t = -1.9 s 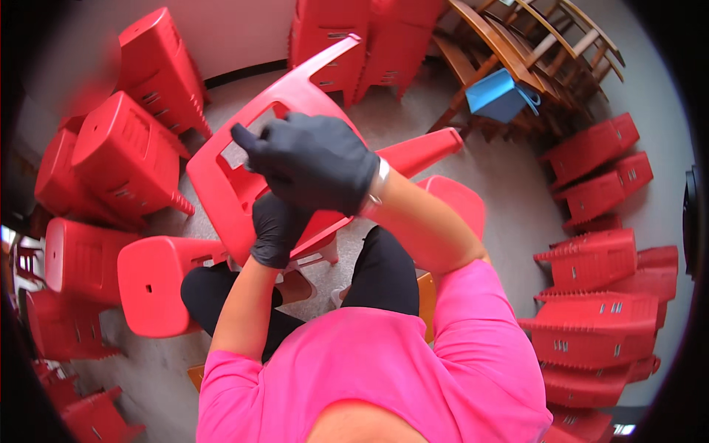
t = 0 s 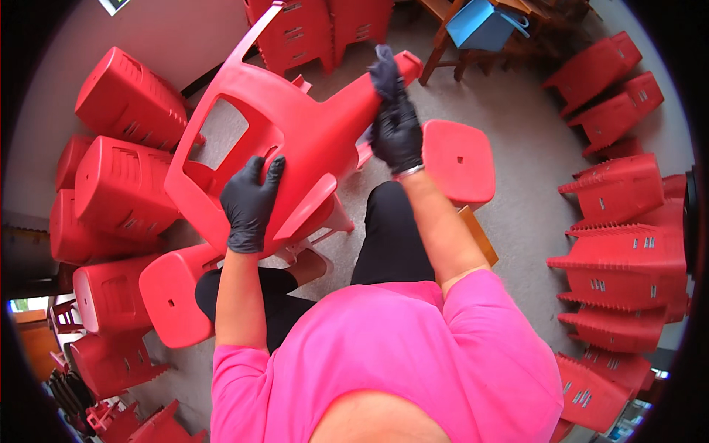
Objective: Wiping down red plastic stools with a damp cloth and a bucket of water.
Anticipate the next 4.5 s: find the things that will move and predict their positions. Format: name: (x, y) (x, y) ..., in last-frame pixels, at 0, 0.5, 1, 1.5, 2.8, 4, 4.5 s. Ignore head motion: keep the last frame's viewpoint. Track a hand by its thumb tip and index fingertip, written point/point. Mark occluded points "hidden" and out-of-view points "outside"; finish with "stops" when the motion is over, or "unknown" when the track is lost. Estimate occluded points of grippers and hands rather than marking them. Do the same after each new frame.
red plastic stool: (277, 150) (265, 157) (262, 146) (239, 154) (253, 156) (248, 150) (237, 134)
dark gray cloth: (384, 80) (325, 196) (310, 89) (314, 125) (221, 99) (334, 141) (255, 178)
left hand: (280, 162)/(263, 167) (259, 154)/(250, 160) (186, 153)/(208, 152) (165, 180)/(187, 176) (187, 159)/(208, 157) (175, 152)/(194, 150) (194, 138)/(207, 133)
right hand: (386, 108)/(391, 85) (332, 178)/(336, 163) (305, 122)/(302, 94) (317, 103)/(316, 80) (236, 108)/(236, 72) (320, 166)/(323, 143) (262, 203)/(244, 185)

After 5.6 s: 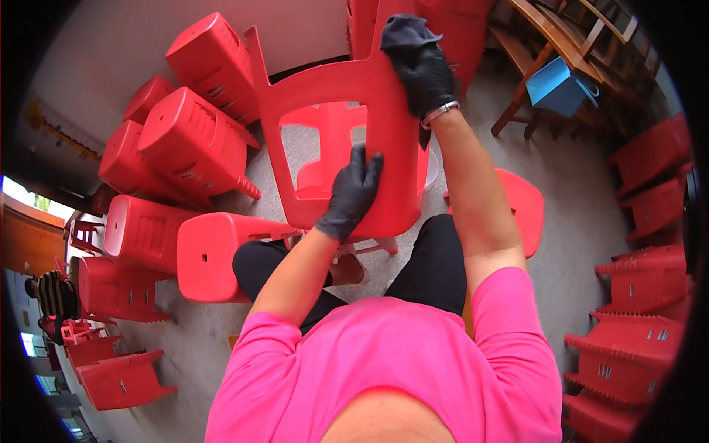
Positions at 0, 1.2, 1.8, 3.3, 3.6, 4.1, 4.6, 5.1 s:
red plastic stool: (346, 138) (329, 148) (326, 137) (326, 150) (316, 146) (316, 141) (320, 124) (321, 130)
dark gray cloth: (408, 35) (388, 102) (341, 95) (372, 173) (387, 135) (405, 146) (394, 104) (285, 124)
left hand: (369, 149)/(369, 150) (371, 168)/(357, 173) (377, 164)/(361, 172) (325, 169)/(320, 169) (328, 166)/(319, 169) (307, 122)/(310, 130) (249, 140)/(272, 130) (247, 166)/(270, 148)
right hand: (392, 51)/(394, 35) (380, 113)/(375, 106) (365, 100)/(352, 93) (341, 189)/(336, 165) (389, 153)/(388, 137) (404, 139)/(401, 128) (352, 112)/(354, 89) (268, 152)/(254, 132)

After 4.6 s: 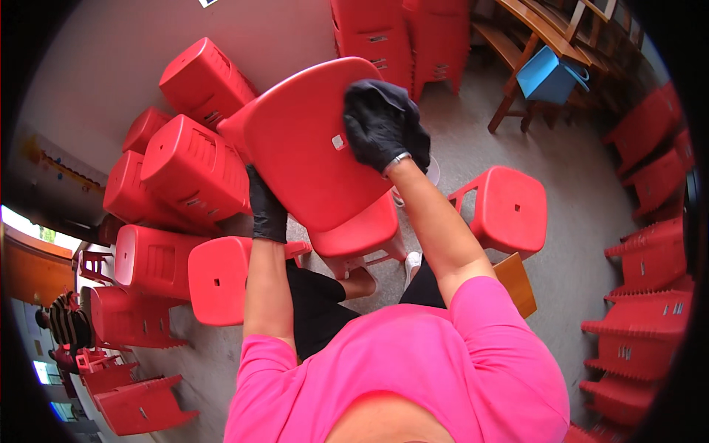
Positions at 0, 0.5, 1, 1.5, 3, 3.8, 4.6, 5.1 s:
red plastic stool: (316, 144) (320, 149) (312, 147) (311, 151) (319, 145) (162, 225) (213, 280) (243, 279)
dark gray cloth: (385, 116) (281, 148) (343, 184) (370, 105) (382, 225) (427, 184) (424, 188) (363, 144)
left hand: (248, 166)/(269, 154) (249, 192)/(269, 172) (247, 191)/(266, 173) (250, 193)/(268, 176) (257, 159)/(273, 145) (95, 276)/(100, 246) (175, 316)/(171, 301) (176, 291)/(189, 273)
right hand: (346, 129)/(345, 105) (268, 177)/(252, 159) (303, 215)/(294, 189) (343, 113)/(349, 87) (404, 177)/(389, 167) (441, 147)/(424, 149) (441, 146)/(426, 149) (354, 109)/(338, 111)

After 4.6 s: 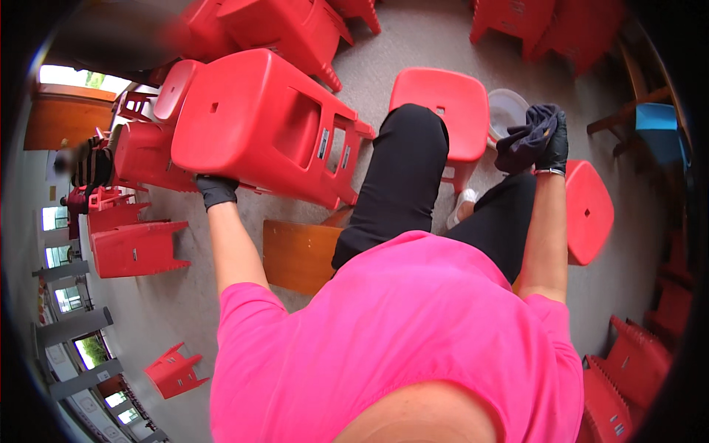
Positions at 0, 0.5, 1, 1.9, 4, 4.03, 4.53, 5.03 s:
red plastic stool: (266, 127) (294, 138) stops
dark gray cloth: (525, 140) (497, 50) (222, 108) (291, 106) (287, 136) (288, 134) (236, 117) (243, 170)
left hand: (209, 151)/(212, 134) (223, 121)/(246, 107) (235, 98)/(242, 98) (313, 120)/(305, 93) (307, 160)/(308, 129) (307, 155)/(307, 123) (240, 120)/(228, 107) (257, 166)/(237, 162)
right hand: (560, 113)/(545, 106) (515, 21)/(497, 13) (407, 79)/(402, 72) (432, 114)/(444, 91) unknown

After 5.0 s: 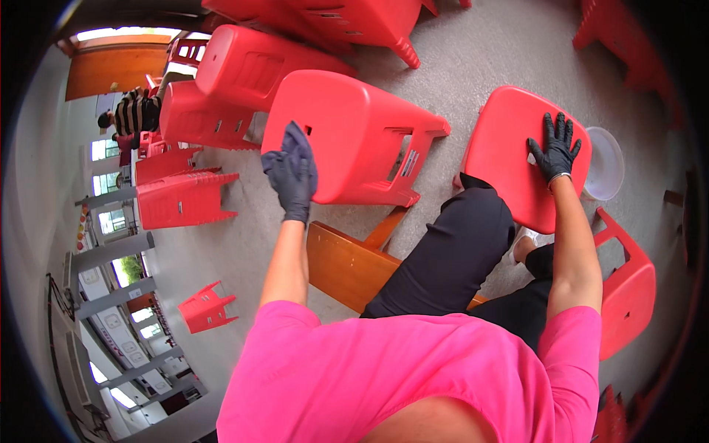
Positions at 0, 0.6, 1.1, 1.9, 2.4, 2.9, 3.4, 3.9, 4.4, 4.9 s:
dark gray cloth: (290, 161) (322, 108) (293, 149) (456, 202) (436, 188) (446, 194) (569, 190) (546, 268) stops
left hand: (306, 160)/(285, 151) (359, 96)/(338, 74) (326, 146)/(312, 130) (367, 130)/(343, 101) (334, 99)/(307, 78) (322, 150)/(296, 138) (365, 147)/(367, 130) (581, 270)/(591, 258) (561, 240)/(562, 232) (562, 238)/(561, 241)
right hand: (532, 143)/(549, 116) (422, 201)/(418, 188) (467, 181)/(468, 169) (469, 172)/(466, 155) (440, 187)/(437, 182) (445, 172)/(443, 157) (531, 127)/(542, 126) (581, 164)/(602, 143) (560, 158)/(573, 154) (557, 167)/(566, 163)

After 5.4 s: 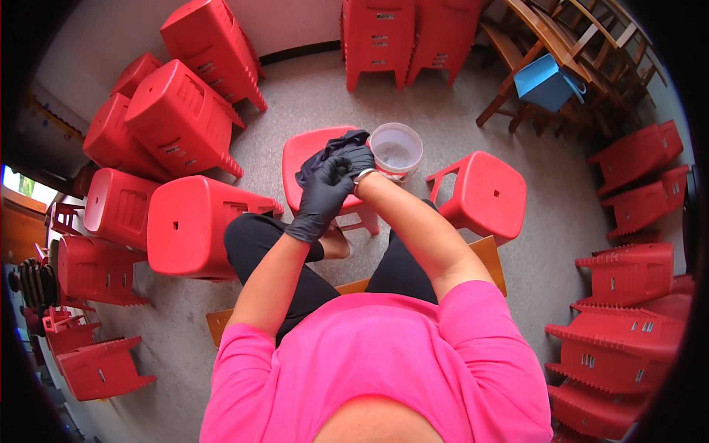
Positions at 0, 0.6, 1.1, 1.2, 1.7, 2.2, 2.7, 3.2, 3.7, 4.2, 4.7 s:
left hand: (349, 172)/(349, 162) (347, 161)/(345, 154) (362, 163)/(358, 160) (368, 171)/(364, 172) (378, 200)/(375, 197) (370, 173)/(370, 168) (369, 176)/(367, 162) (372, 197)/(370, 189) (368, 191)/(366, 180) (265, 144)/(291, 133) (260, 147)/(284, 135)
right hand: (330, 168)/(338, 155) (329, 107)/(329, 103) (346, 86)/(342, 80) (351, 85)/(346, 79) (393, 63)/(378, 57) (393, 89)/(381, 79) (396, 92)/(382, 82) (359, 92)/(349, 89) (330, 153)/(335, 145) (330, 196)/(327, 186) (304, 229)/(302, 219)

